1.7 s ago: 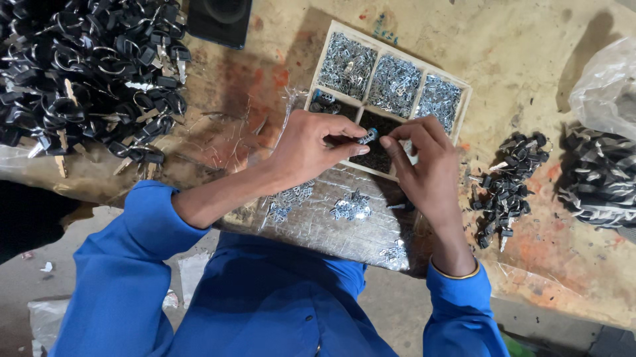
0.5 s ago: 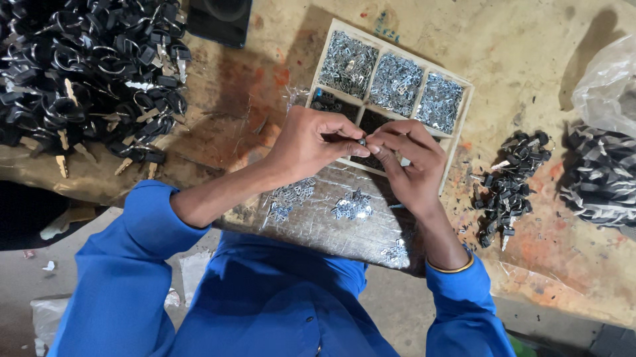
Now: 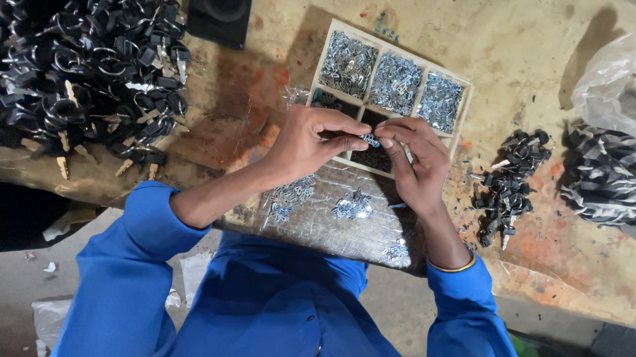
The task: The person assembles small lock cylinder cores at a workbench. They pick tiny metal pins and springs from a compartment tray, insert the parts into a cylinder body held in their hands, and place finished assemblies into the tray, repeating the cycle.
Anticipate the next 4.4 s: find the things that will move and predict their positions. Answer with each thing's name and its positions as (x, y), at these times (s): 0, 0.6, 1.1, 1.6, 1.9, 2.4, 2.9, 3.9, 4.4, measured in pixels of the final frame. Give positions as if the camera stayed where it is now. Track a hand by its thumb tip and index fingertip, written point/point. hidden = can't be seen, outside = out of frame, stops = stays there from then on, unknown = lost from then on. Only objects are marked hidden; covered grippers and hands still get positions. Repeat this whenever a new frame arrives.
small metal lock cylinder core with blue end: (370, 140) (366, 134) (372, 135) (370, 138) (368, 137) (370, 137) (371, 131) (273, 231) (317, 252)
left hand: (362, 144)/(366, 129) (360, 139)/(361, 130) (362, 141)/(361, 130) (363, 143)/(363, 133) (362, 143)/(362, 133) (361, 143)/(361, 135) (362, 137)/(359, 128) (267, 239)/(262, 223) (309, 261)/(311, 248)
right hand: (381, 138)/(380, 132) (377, 140)/(376, 126) (390, 130)/(394, 129) (380, 132)/(382, 129) (384, 135)/(383, 129) (381, 138)/(375, 130) (430, 185)/(428, 173) (304, 250)/(318, 225) (341, 261)/(342, 256)

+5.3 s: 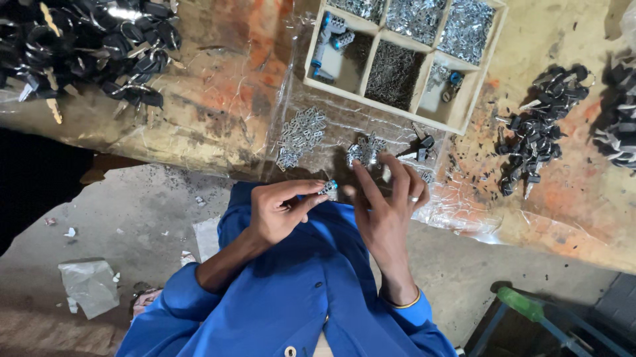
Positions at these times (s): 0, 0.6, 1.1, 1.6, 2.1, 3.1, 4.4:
right hand: (346, 192)/(354, 174) (344, 210)/(349, 204) (344, 202)/(348, 198) (344, 198)/(345, 185) (346, 196)/(353, 192) (335, 200)/(349, 189) (340, 197)/(340, 184)

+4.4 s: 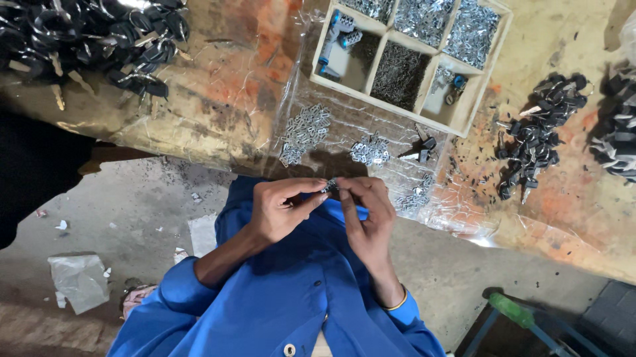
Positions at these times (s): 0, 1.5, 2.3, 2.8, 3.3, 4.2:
small metal lock cylinder core with blue end: (330, 186) (315, 180) (333, 189) (344, 193) stops
left hand: (322, 198)/(322, 183) (308, 194)/(306, 180) (325, 202)/(326, 190) (335, 202)/(334, 190) (338, 204)/(335, 190) (342, 203)/(341, 187)
right hand: (344, 192)/(345, 180) (329, 202)/(336, 192) (338, 201)/(354, 188) (391, 210)/(407, 199) (354, 207)/(353, 197) (396, 215)/(403, 213)

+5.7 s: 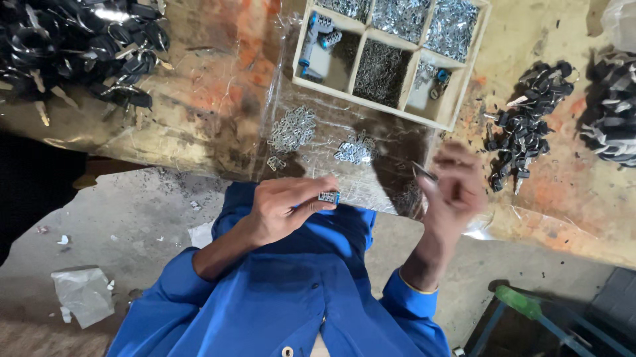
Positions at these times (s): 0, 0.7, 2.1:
small metal lock cylinder core with blue end: (329, 197) (327, 200) (328, 216)
black-headed key set: (429, 176) (351, 199) (348, 218)
left hand: (330, 205)/(330, 185) (327, 204)/(329, 190) (318, 214)/(312, 205)
right hand: (415, 176)/(433, 168) (348, 205)/(354, 192) (353, 225)/(357, 219)

